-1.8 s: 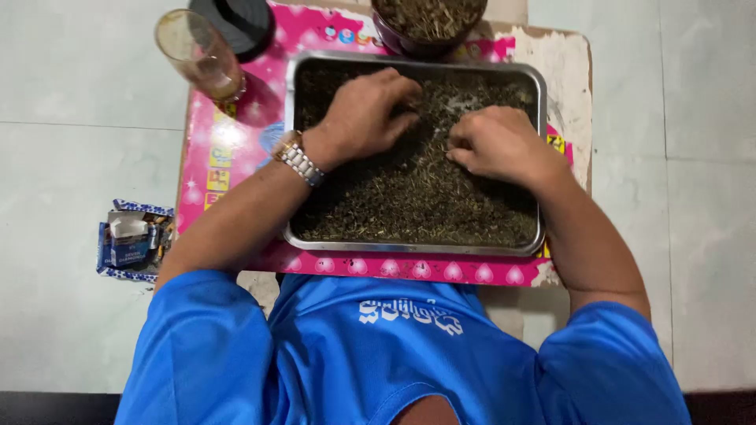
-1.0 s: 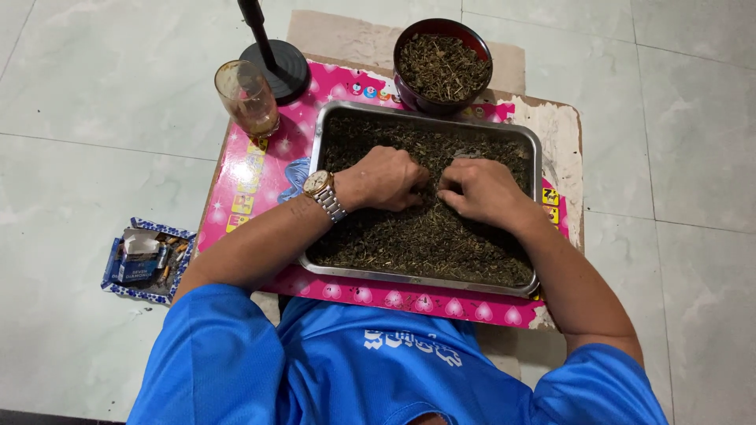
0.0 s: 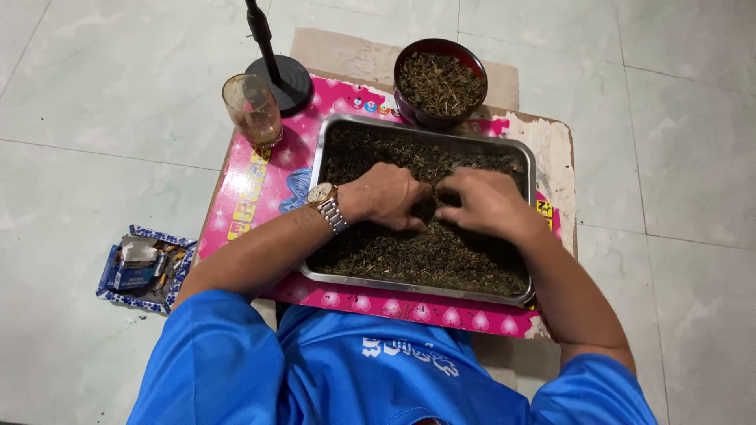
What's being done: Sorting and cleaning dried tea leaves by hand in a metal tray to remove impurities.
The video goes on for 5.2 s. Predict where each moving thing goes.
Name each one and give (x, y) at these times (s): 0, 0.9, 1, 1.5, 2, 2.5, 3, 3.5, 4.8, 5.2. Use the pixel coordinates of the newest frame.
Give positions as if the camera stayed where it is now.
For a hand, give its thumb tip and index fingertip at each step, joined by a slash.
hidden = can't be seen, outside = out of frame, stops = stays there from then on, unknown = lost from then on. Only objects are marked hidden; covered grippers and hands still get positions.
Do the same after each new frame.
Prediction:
left hand: (422, 226)/(414, 202) (432, 206)/(422, 190) (438, 206)/(422, 188) (448, 223)/(430, 212) (436, 194)/(428, 197) (418, 214)/(406, 201) (422, 182)/(415, 182) (424, 179)/(414, 180) (432, 183)/(433, 178) (424, 178)/(414, 174)
right hand: (441, 215)/(442, 193) (438, 182)/(435, 169) (428, 191)/(429, 169) (413, 206)/(419, 155) (429, 199)/(431, 161) (434, 211)/(436, 198) (439, 180)/(446, 187) (433, 176)/(432, 172) (437, 177)/(435, 181) (462, 83)/(459, 76)

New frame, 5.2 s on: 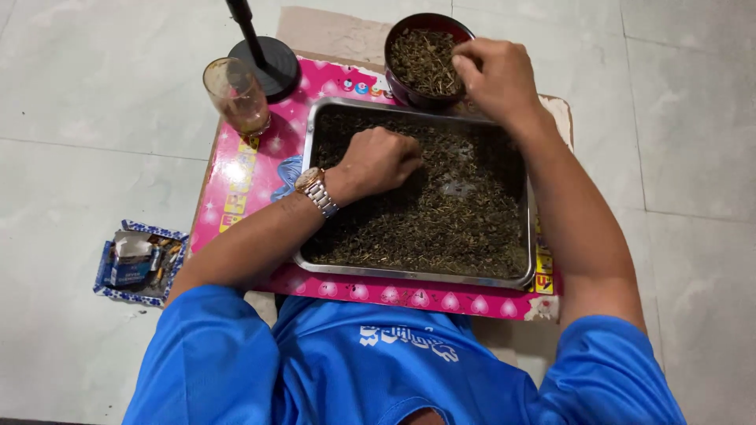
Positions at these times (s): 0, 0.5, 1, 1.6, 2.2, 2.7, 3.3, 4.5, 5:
left hand: (418, 161)/(408, 157) (411, 206)/(407, 172) (384, 143)/(390, 143) (380, 166)/(385, 157) (408, 162)/(410, 161) (418, 162)/(418, 154) (409, 148)/(413, 146) (414, 145)/(412, 143) (421, 142)/(424, 137)
right hand: (455, 59)/(451, 52) (429, 205)/(439, 188) (440, 157)/(435, 143) (427, 150)/(426, 148) (428, 151)/(425, 147) (426, 153)/(424, 150) (434, 59)/(441, 25) (428, 156)/(432, 156) (427, 155)/(428, 151)

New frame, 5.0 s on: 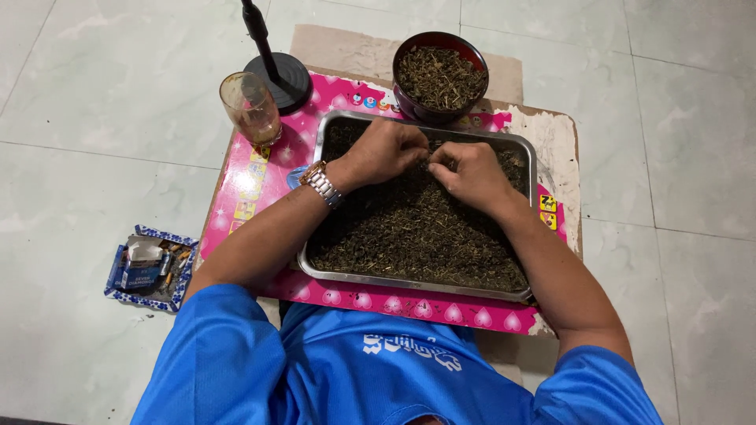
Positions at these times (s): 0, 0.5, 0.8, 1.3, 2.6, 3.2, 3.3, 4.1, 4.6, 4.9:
left hand: (425, 154)/(428, 149) (443, 54)/(444, 51) (417, 107)/(424, 112) (387, 155)/(393, 162) (409, 158)/(412, 155) (452, 60)/(457, 58) (440, 90)/(451, 97) (401, 161)/(403, 156) (415, 161)/(413, 156) (412, 159)/(409, 154)
right hand: (431, 167)/(432, 163) (428, 173)/(427, 165) (433, 161)/(432, 157) (446, 150)/(436, 140) (431, 163)/(425, 154) (429, 167)/(425, 157) (434, 162)/(435, 149) (430, 178)/(431, 175) (430, 170)/(431, 166) (433, 161)/(431, 156)

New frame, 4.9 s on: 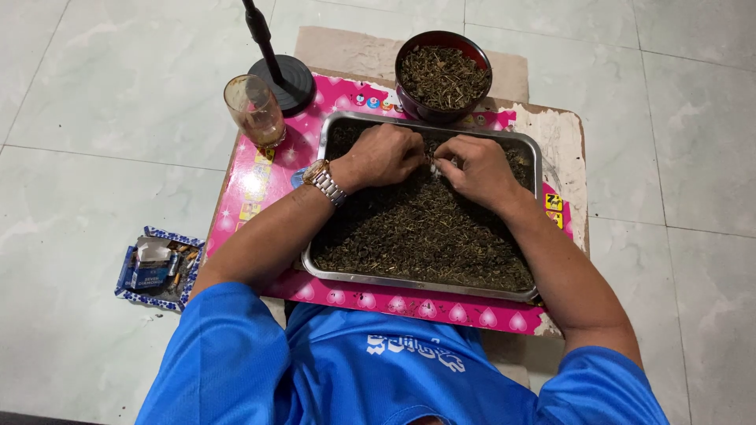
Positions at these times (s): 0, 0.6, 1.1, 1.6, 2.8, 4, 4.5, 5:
left hand: (417, 160)/(414, 155) (420, 182)/(418, 176) (424, 165)/(415, 165) (429, 162)/(427, 160) (408, 179)/(401, 168) (409, 171)/(410, 169) stops
right hand: (438, 162)/(436, 157) (431, 182)/(432, 175) (431, 170)/(427, 161) (435, 162)/(438, 162) (428, 182)/(429, 172) (432, 172)/(431, 172) (432, 168)/(429, 166) (436, 161)/(431, 155)

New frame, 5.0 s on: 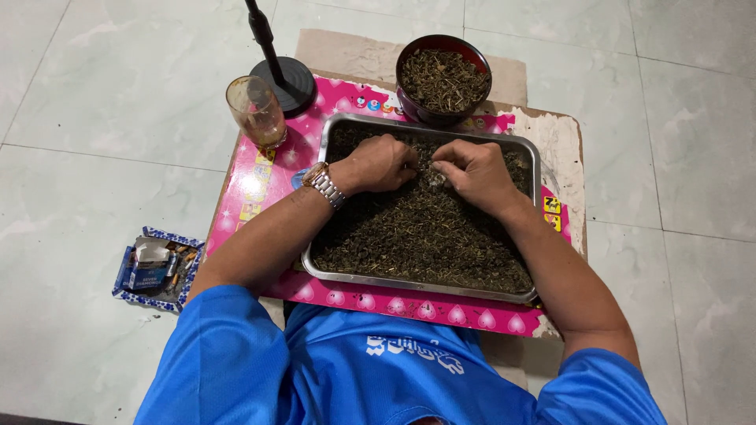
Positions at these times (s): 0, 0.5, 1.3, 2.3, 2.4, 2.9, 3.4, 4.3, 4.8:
left hand: (411, 174)/(411, 171) (410, 173)/(412, 170) (414, 184)/(412, 178) (422, 165)/(422, 163) (422, 167)/(421, 164) (419, 149)/(425, 144) (423, 143)/(431, 136) (422, 163)/(422, 157) (408, 172)/(421, 164)
right hand: (437, 163)/(432, 157) (450, 84)/(449, 81) (429, 188)/(429, 180) (441, 136)/(441, 137) (445, 102)/(446, 101) (422, 141)/(420, 144) (444, 127)/(438, 136) (485, 167)/(481, 157) (443, 197)/(431, 189)

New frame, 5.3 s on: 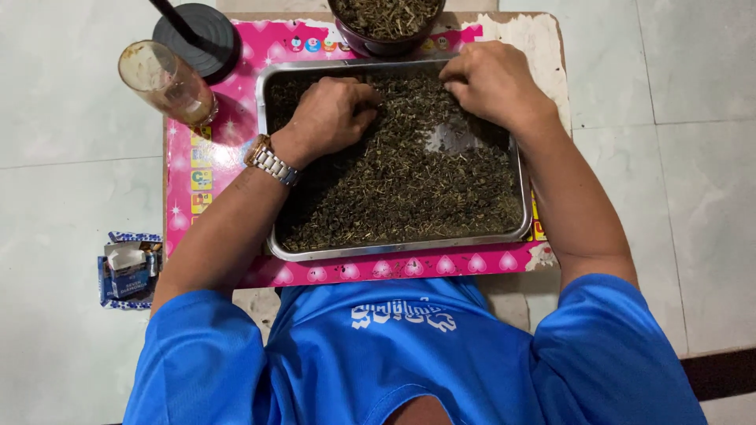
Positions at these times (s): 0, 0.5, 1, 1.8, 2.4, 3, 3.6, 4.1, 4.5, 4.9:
left hand: (368, 113)/(378, 102) (367, 117)/(370, 109) (368, 116)/(371, 109) (362, 105)/(368, 105) (355, 92)/(363, 90) (363, 94)/(369, 85) (377, 135)/(370, 118) (376, 103)/(378, 100) (361, 79)/(370, 72) (369, 75)/(368, 75)

